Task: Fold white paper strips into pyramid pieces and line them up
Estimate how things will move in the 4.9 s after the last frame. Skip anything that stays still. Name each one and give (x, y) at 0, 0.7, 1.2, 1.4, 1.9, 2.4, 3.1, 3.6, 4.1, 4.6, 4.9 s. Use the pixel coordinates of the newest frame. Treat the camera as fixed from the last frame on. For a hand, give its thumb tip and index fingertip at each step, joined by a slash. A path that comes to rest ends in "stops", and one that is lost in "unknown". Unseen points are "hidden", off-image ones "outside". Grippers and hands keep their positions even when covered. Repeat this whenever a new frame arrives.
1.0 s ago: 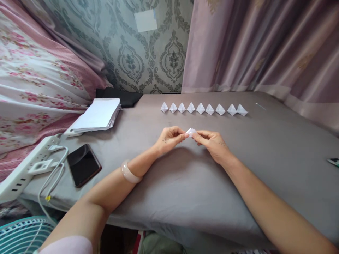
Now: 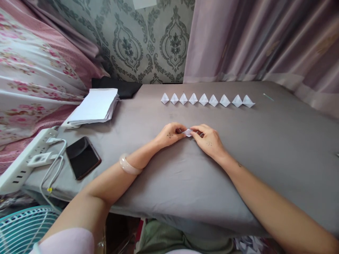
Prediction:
white folded paper piece: (188, 133) (188, 135) (190, 133) (189, 133) (187, 134) (187, 136) (188, 131) (183, 126) (182, 128) stops
left hand: (187, 135)/(187, 132) (187, 131)/(188, 133) (178, 133)/(184, 133) (178, 132)/(184, 135) (182, 129)/(180, 134) (183, 131)/(182, 134) (180, 128)/(186, 126) (179, 121)/(184, 117) (183, 122)/(183, 124) (181, 123)/(181, 125) (184, 124)/(184, 126)
right hand: (192, 132)/(189, 130) (192, 133)/(189, 133) (199, 133)/(193, 131) (200, 134)/(192, 134) (196, 136)/(193, 137) (192, 139)/(194, 145) (195, 137)/(191, 136) (186, 140)/(183, 139) (188, 140)/(183, 141) (187, 140)/(181, 141) (184, 137)/(182, 139)

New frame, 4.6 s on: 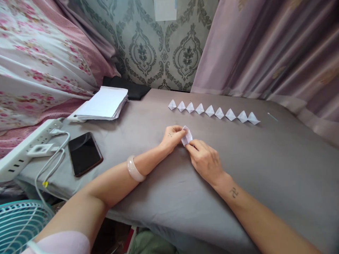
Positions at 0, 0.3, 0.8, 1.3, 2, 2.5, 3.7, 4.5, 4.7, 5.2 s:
white folded paper piece: (187, 136) (189, 138) (195, 145) (194, 143) (192, 136) (189, 132) (189, 137) (195, 138) (198, 141) (215, 135)
left hand: (189, 132)/(188, 133) (191, 133)/(191, 134) (198, 140)/(198, 140) (194, 139)/(196, 136) (190, 132)/(193, 127) (189, 128)/(189, 126) (191, 132)/(189, 132) (193, 133)/(192, 132) (195, 135)/(195, 134) (201, 134)/(192, 128)
right hand: (193, 149)/(186, 149) (191, 146)/(188, 147) (198, 140)/(194, 140) (196, 138)/(193, 142) (201, 137)/(197, 132) (192, 146)/(189, 143) (192, 146)/(190, 149) (201, 146)/(198, 149) (205, 150)/(201, 152) (222, 144)/(217, 146)

